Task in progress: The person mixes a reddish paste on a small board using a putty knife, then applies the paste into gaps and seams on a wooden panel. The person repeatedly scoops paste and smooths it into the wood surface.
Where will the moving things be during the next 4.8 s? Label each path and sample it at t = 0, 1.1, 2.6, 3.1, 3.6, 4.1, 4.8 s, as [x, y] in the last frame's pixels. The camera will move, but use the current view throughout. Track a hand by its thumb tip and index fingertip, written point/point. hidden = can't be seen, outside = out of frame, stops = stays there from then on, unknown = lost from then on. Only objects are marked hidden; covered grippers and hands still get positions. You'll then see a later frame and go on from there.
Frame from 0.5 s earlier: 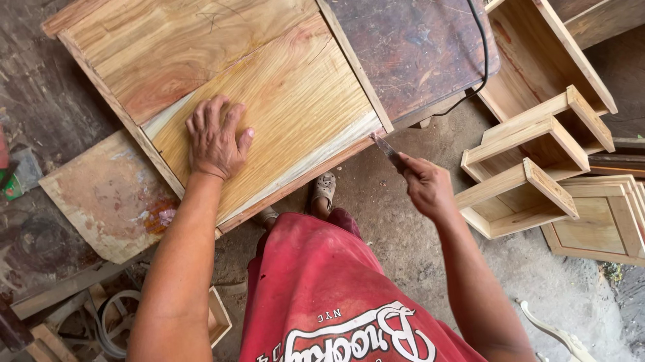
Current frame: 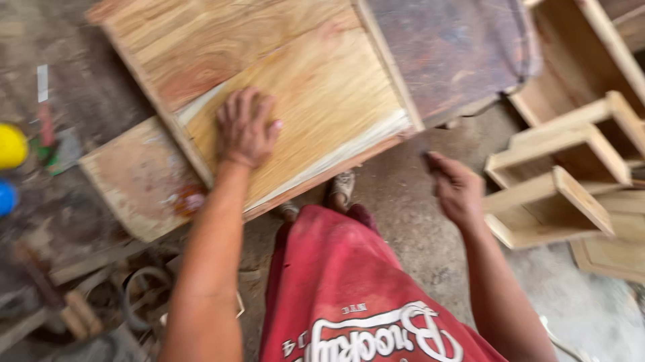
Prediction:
metal putty knife: [428, 161] [279, 207] [282, 202] [280, 204] [273, 204] [280, 226] [276, 229]
left hand: [279, 124]/[272, 98] [234, 168]/[206, 149] [227, 162]/[225, 148] [225, 165]/[214, 141] [221, 170]/[217, 150] [239, 182]/[214, 142] [242, 186]/[219, 142]
right hand: [436, 169]/[430, 153] [300, 210]/[284, 205] [311, 204]/[292, 201] [300, 203]/[288, 202] [294, 202]/[279, 199] [299, 240]/[288, 224] [274, 250]/[283, 228]

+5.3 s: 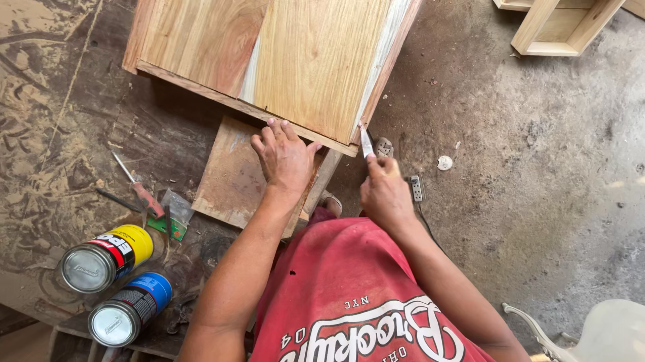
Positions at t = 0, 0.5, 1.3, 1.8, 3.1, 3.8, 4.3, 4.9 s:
metal putty knife: [369, 152] [375, 155] [369, 143] [361, 137] [350, 131] [307, 193] [303, 200] [309, 199]
left hand: [320, 144]/[280, 119] [318, 143]/[279, 118] [310, 140]/[270, 116] [308, 147]/[269, 127] [304, 146]/[263, 122] [263, 269]/[239, 265] [264, 271]/[241, 264] [273, 258]/[250, 265]
right hand: [371, 179]/[372, 155] [380, 172]/[376, 158] [387, 150]/[376, 141] [380, 132]/[364, 133] [371, 109]/[350, 125] [335, 200]/[312, 185] [328, 211]/[308, 198] [327, 191]/[308, 193]

